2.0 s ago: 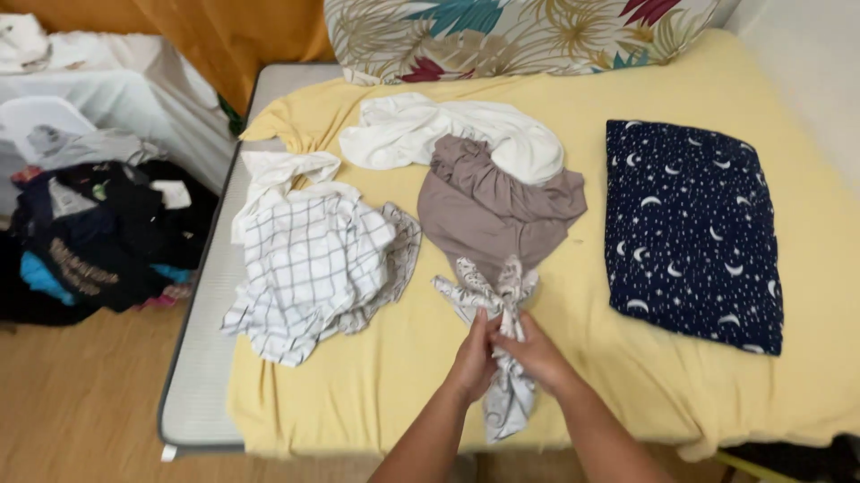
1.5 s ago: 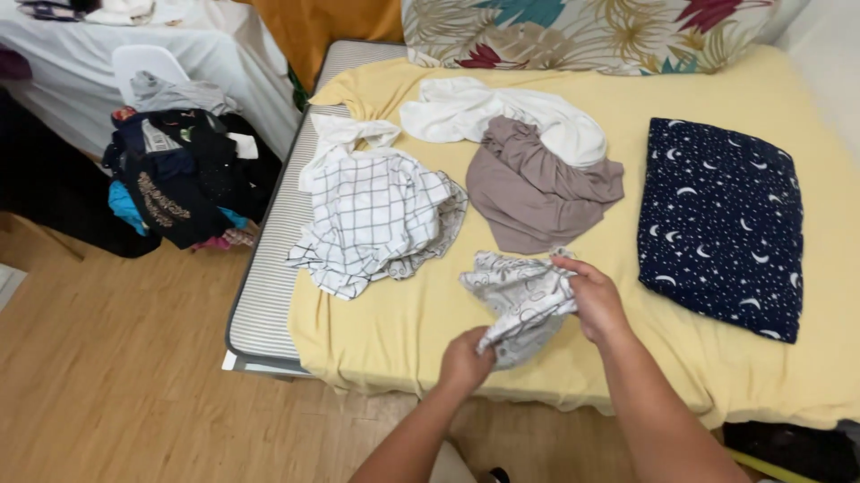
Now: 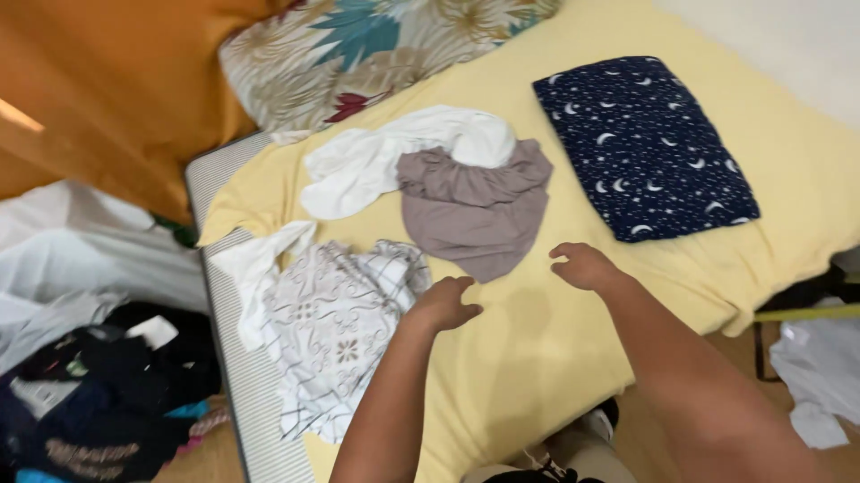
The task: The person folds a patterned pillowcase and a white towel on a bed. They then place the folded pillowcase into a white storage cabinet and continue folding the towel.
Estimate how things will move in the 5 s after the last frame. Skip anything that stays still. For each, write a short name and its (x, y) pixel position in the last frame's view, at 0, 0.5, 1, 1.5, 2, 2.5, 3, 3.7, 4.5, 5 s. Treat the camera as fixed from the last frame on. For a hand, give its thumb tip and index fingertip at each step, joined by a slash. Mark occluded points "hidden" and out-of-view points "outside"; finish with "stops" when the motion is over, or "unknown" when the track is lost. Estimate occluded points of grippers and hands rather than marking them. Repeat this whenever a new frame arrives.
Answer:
navy moon-and-star pillow: (642, 148) (642, 148) (664, 164) (694, 206) (703, 225) (674, 245) (655, 232) (654, 247) (670, 247) (651, 265)
left hand: (478, 310)/(469, 279) (626, 263)/(620, 245) (631, 251)/(618, 249) (710, 301)/(711, 302) (622, 236)/(597, 256) (630, 284)/(623, 288) (605, 274)/(592, 259) (626, 301)/(603, 282) (633, 306)/(607, 287) (603, 295)/(592, 283)
right hand: (553, 269)/(551, 257) (655, 247)/(661, 231) (666, 215)/(698, 200) (685, 261)/(688, 237) (756, 308)/(811, 304) (808, 269)/(821, 259) (649, 237)/(663, 211) (640, 289)/(647, 267) (671, 288)/(673, 265) (657, 278)/(661, 264)

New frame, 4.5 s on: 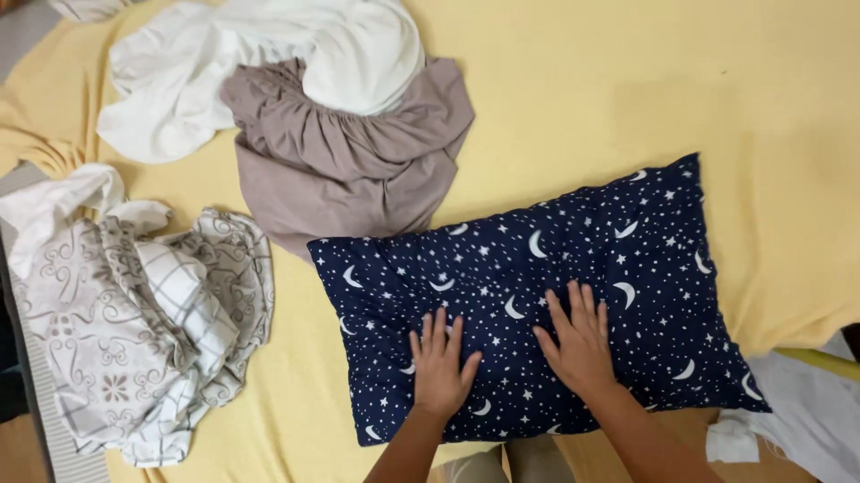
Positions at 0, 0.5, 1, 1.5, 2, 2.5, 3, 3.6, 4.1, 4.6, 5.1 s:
navy moon-and-star pillow: (527, 309) (508, 299) (481, 364) outside outside outside outside outside outside outside outside
left hand: (477, 351)/(454, 315) (457, 311)/(448, 289) (429, 385)/(428, 369) outside outside unknown
right hand: (536, 326)/(553, 288) (527, 302)/(543, 274) (523, 391)/(546, 392) outside outside unknown

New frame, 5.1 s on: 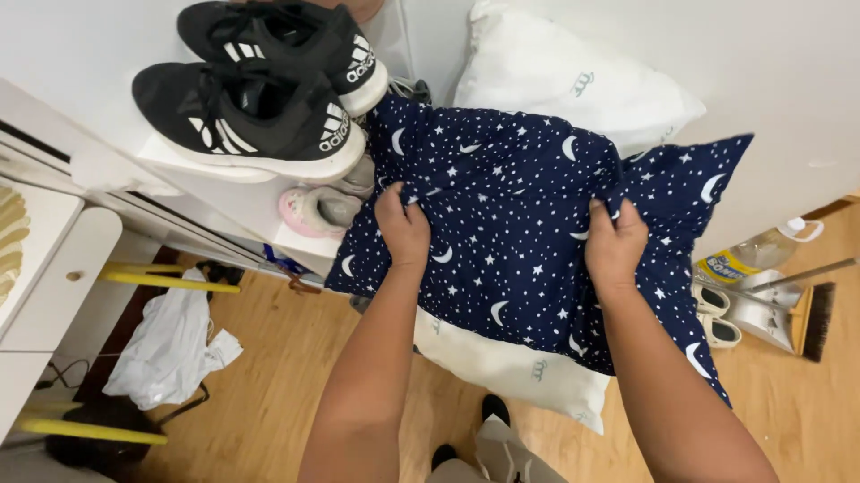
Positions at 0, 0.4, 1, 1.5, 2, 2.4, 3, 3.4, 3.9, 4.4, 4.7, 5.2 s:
navy moon-and-star pillow: (524, 235) (491, 196) (446, 218) (446, 218) hidden hidden hidden hidden hidden hidden hidden hidden
left hand: (413, 202)/(406, 185) (387, 159)/(360, 129) (436, 202)/(407, 166) (229, 473)/outside outside unknown
right hand: (597, 203)/(593, 205) (543, 180)/(588, 152) (443, 195)/(447, 161) (201, 462)/(181, 477) outside unknown

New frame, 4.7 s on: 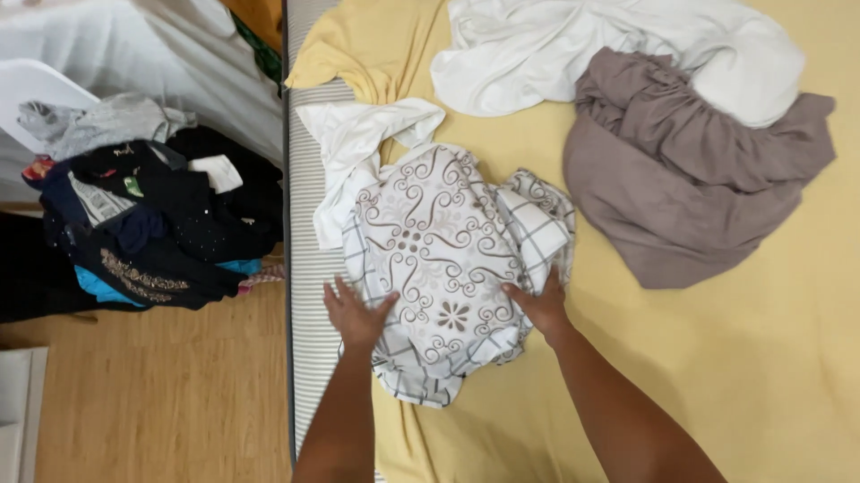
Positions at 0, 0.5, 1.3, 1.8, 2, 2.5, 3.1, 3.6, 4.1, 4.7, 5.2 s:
scroll-patterned pillowcase: (433, 255) (454, 247) (504, 347) outside outside outside outside outside outside stops
white checked cloth: (427, 373) (438, 374) outside outside outside outside outside outside outside stops
plain white towel: (352, 145) (366, 145) (427, 225) (500, 320) (646, 306) outside outside outside outside outside hidden
left hand: (399, 294)/(332, 275) (425, 232)/(370, 207) (456, 341)/(439, 313) outside outside outside outside outside outside unknown
right hand: (505, 287)/(558, 266) (515, 285)/(529, 279) (628, 356)/(592, 347) outside outside outside outside outside outside unknown

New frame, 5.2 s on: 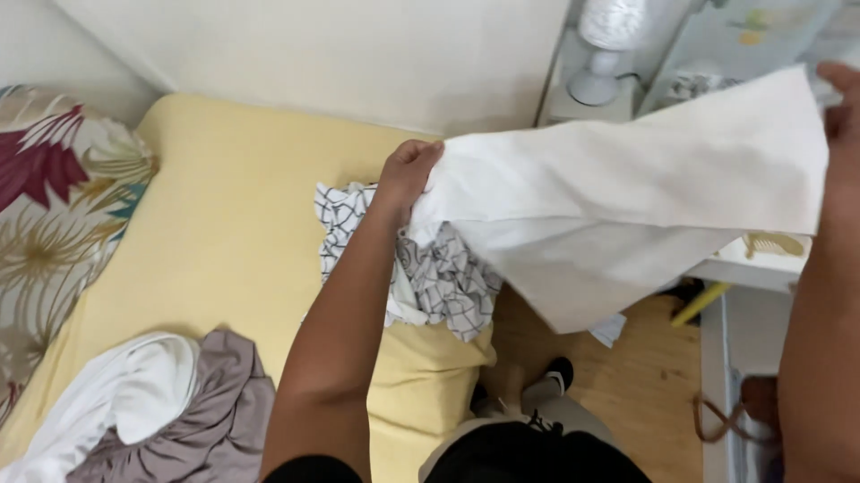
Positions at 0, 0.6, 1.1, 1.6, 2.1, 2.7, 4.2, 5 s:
white checked cloth: (356, 235) (356, 235) (356, 235) (356, 235) (356, 235) (356, 235) (456, 243) (437, 194)
plain white towel: (625, 201) (783, 216) (800, 214) (753, 186) (521, 204) (415, 254) (455, 162) (209, 292)
left hand: (439, 148)/(435, 151) (744, 141)/(751, 133) (694, 59)/(711, 46) (541, 91)/(541, 78) (243, 201)/(240, 174) (320, 286)/(318, 279) (442, 234)/(442, 237) (113, 473)/(112, 453)
right hand: (794, 98)/(831, 58) outside outside outside (687, 138)/(669, 133) (444, 224)/(448, 232) unknown

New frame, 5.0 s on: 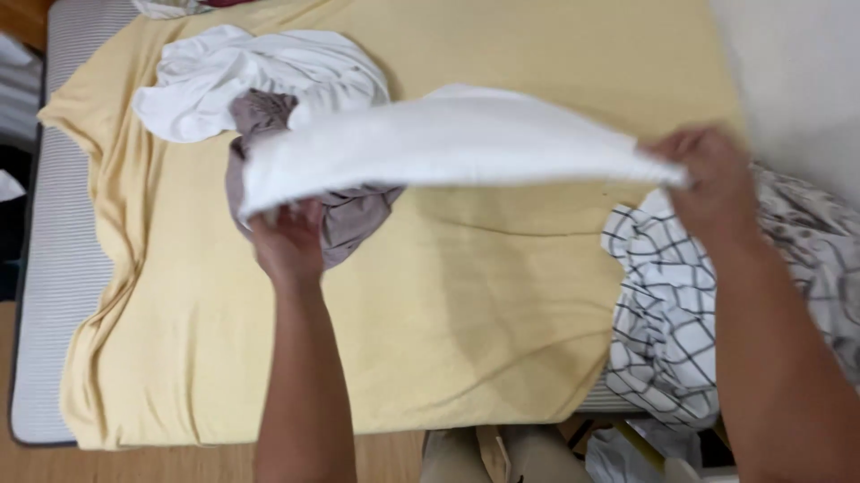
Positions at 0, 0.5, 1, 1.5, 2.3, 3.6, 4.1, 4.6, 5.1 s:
plain white towel: (464, 141) (483, 244) (502, 260) (502, 260) (505, 270) (449, 402) (536, 412) (384, 289) (499, 200)
left hand: (248, 206)/(264, 183) (317, 345)/(315, 330) (549, 422)/(549, 412) (574, 444)/(578, 441) (493, 388)/(497, 369) outside outside outside (32, 164)/(82, 207)
right hand: (677, 178)/(663, 148) (579, 345)/(570, 330) (656, 362)/(666, 365) (668, 370)/(681, 366) (622, 376)/(632, 382) outside (650, 429)/(657, 426) (851, 284)/(857, 259) outside

